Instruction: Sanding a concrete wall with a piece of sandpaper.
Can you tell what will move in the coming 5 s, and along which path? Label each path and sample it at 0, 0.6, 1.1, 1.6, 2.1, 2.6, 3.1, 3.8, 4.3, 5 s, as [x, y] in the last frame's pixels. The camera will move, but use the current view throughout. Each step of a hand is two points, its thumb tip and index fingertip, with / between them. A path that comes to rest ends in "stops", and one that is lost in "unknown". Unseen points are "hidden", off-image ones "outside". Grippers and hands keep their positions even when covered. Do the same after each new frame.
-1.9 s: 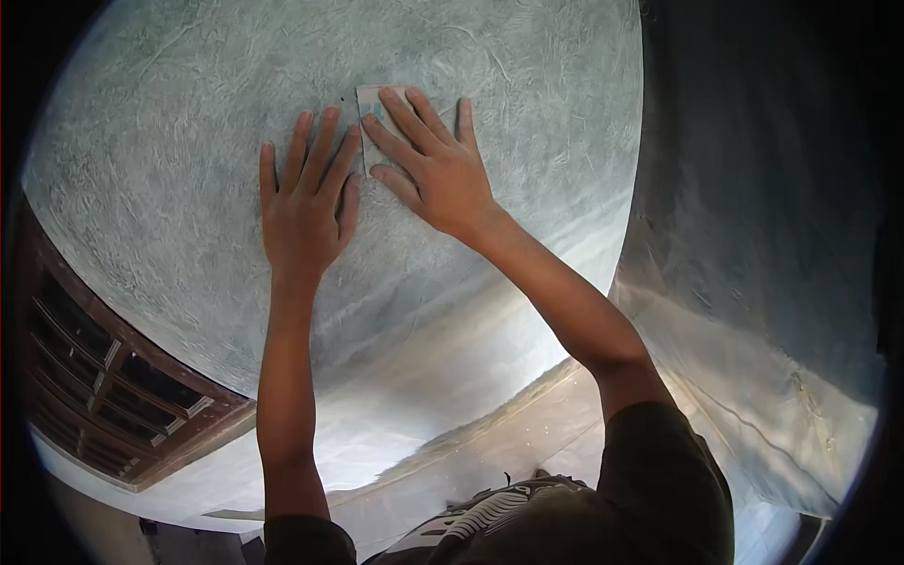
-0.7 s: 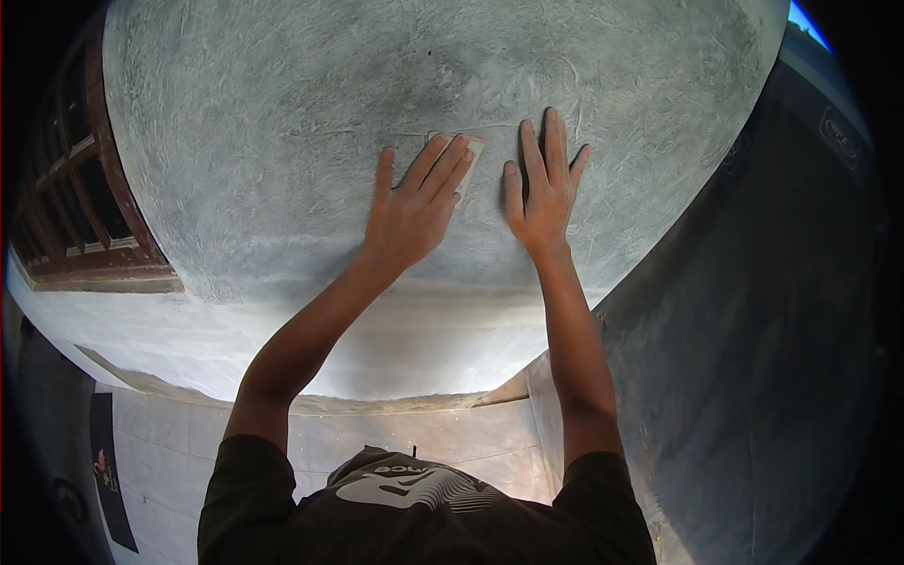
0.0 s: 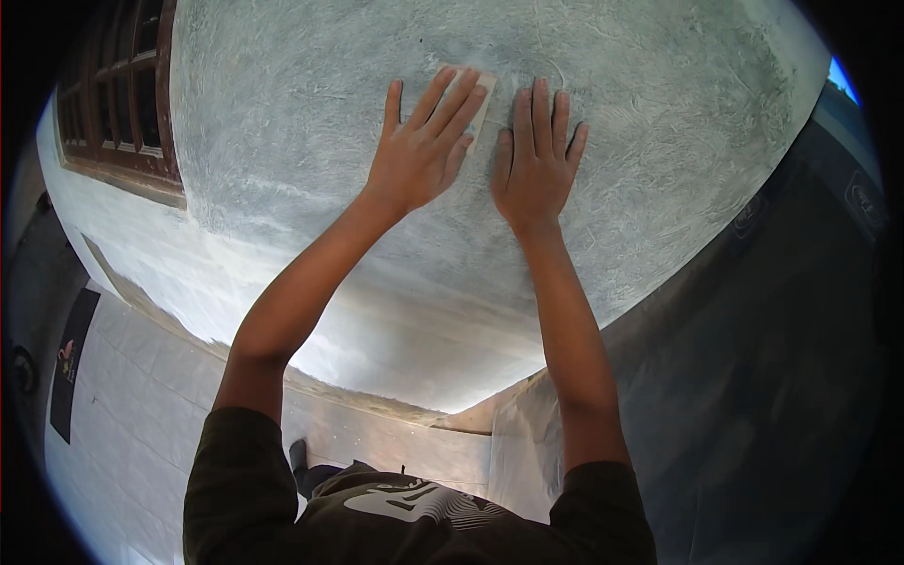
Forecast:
piece of sandpaper: [465, 110] [463, 138] [484, 93] [486, 111] [452, 161] [486, 101] [478, 83] [486, 71] [454, 163] [475, 120]
left hand: [462, 146]/[480, 98] [462, 157]/[480, 110] [481, 138]/[502, 90] [478, 155]/[500, 111] [456, 186]/[475, 145] [483, 133]/[508, 87] [476, 139]/[499, 93] [482, 125]/[504, 76] [453, 189]/[477, 148] [464, 165]/[490, 125]

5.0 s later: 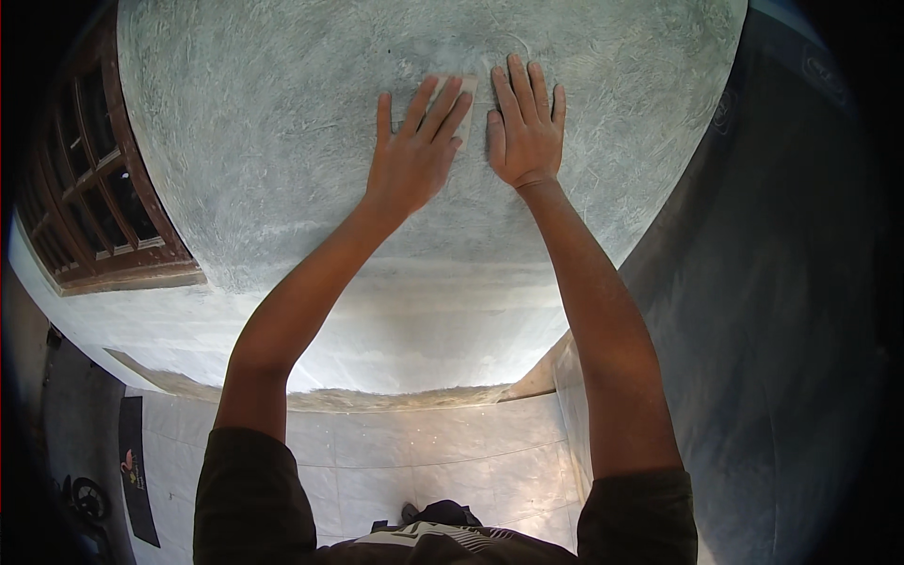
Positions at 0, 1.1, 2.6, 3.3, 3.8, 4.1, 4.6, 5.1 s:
piece of sandpaper: [451, 107] [449, 112] [446, 120] [446, 94] [446, 155] [450, 130] [453, 143] [448, 112]
left hand: [454, 151]/[466, 107] [454, 154]/[471, 112] [455, 155]/[469, 113] [456, 141]/[470, 97] [450, 171]/[468, 130] [452, 152]/[468, 109] [457, 162]/[474, 121] unknown
right hand: [492, 113]/[493, 70] [490, 124]/[495, 80] [490, 126]/[495, 83] [491, 126]/[494, 84] [493, 135]/[495, 93] stops

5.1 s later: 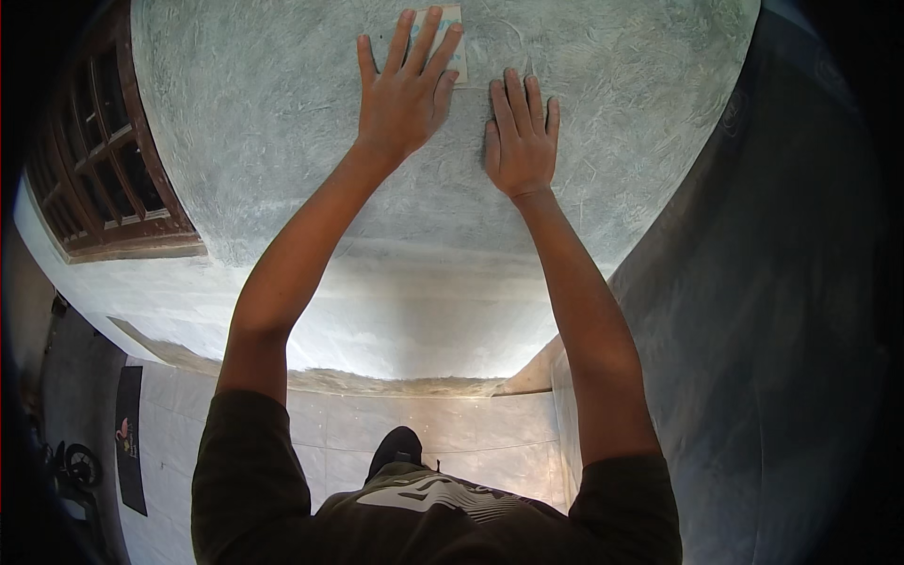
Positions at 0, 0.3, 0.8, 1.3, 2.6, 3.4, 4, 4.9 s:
piece of sandpaper: [449, 97] [446, 77] [447, 85] [452, 131] [456, 56] [453, 74] [446, 94] [448, 114]
right hand: [491, 122]/[493, 82] [495, 125]/[497, 84] [494, 126]/[498, 84] [499, 126]/[501, 85] [505, 127]/[524, 87] [502, 133]/[512, 93] [495, 136]/[500, 97] [497, 142]/[503, 103]

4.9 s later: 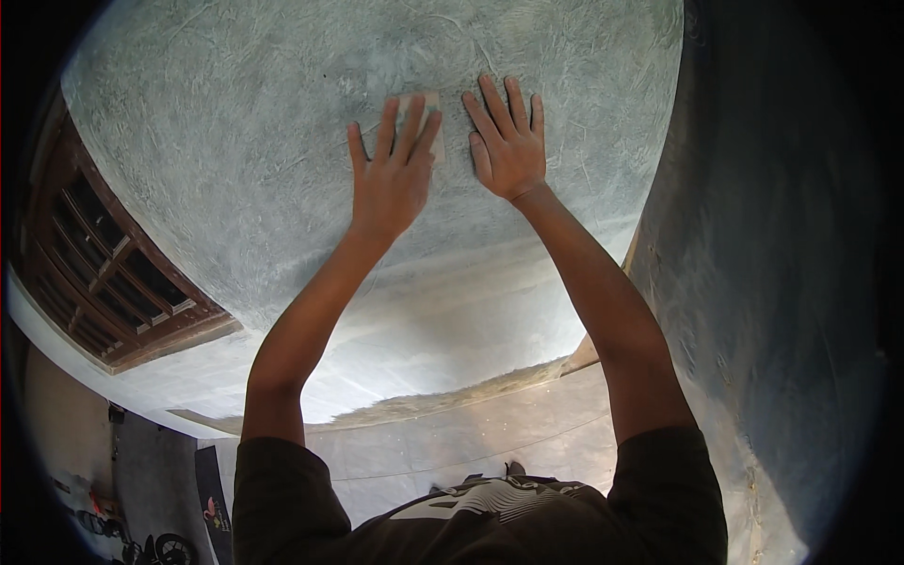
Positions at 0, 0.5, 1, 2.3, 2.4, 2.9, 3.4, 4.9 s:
piece of sandpaper: [418, 126] [420, 128] [404, 90] [417, 113] [402, 90] [427, 141] [424, 156] [445, 139]
left hand: [428, 161]/[436, 119] [425, 153]/[429, 109] [422, 137]/[424, 91] [434, 148]/[437, 101] [425, 129]/[421, 83] [448, 161]/[435, 121] [453, 168]/[427, 133] [467, 158]/[451, 117]
right hand: [476, 136]/[465, 96] [472, 139]/[460, 100] [475, 138]/[465, 100] [479, 137]/[468, 100] [475, 137]/[465, 99] [482, 137]/[471, 100] [486, 137]/[478, 98] [491, 143]/[484, 104]

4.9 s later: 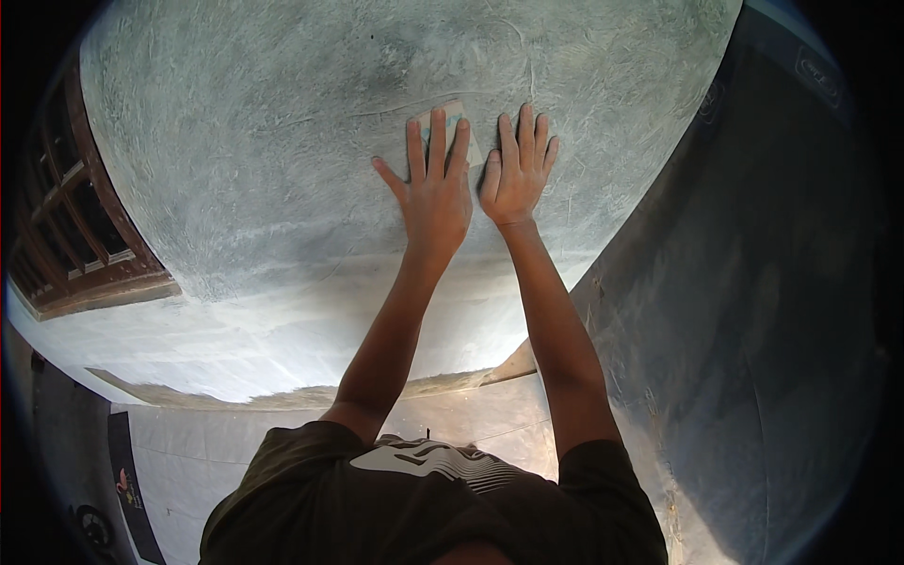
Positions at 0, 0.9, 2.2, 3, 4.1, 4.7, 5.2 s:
piece of sandpaper: [449, 138] [457, 104] [460, 125] [487, 107] [485, 150] [506, 92] [484, 142]
left hand: [464, 163]/[464, 119] [467, 141]/[473, 96] [470, 158]/[478, 115] [480, 141]/[500, 97] [431, 110]/[472, 79] [435, 105]/[478, 75] [434, 105]/[478, 71]
right hand: [491, 154]/[498, 116] [494, 157]/[504, 120] [495, 163]/[505, 128] [484, 165]/[522, 114] [422, 165]/[483, 120] [429, 128]/[498, 79] [419, 161]/[482, 114]

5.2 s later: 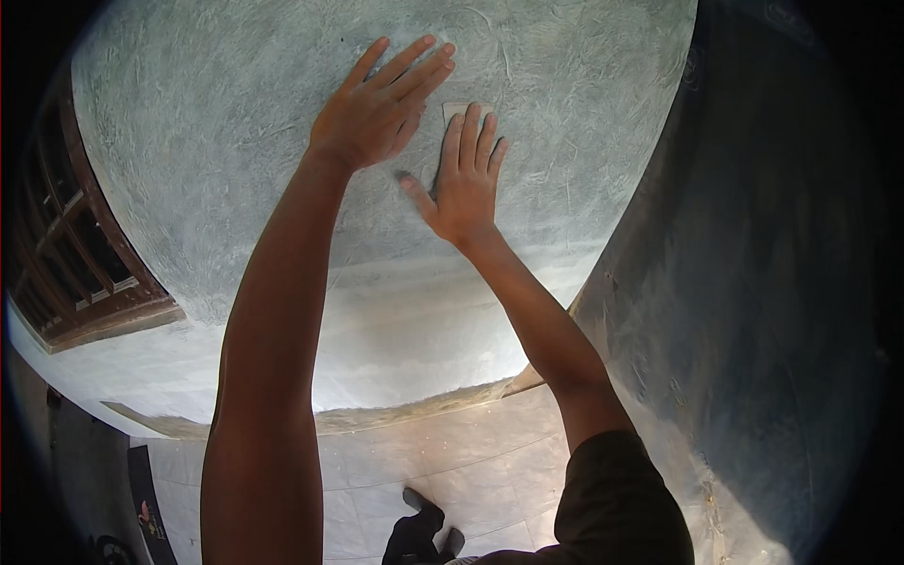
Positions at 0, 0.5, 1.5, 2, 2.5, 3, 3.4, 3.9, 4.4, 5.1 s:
piece of sandpaper: [468, 136] [469, 137] [471, 139] [489, 81] [480, 124] [472, 110] [480, 107] [496, 92] [462, 150] [471, 144]

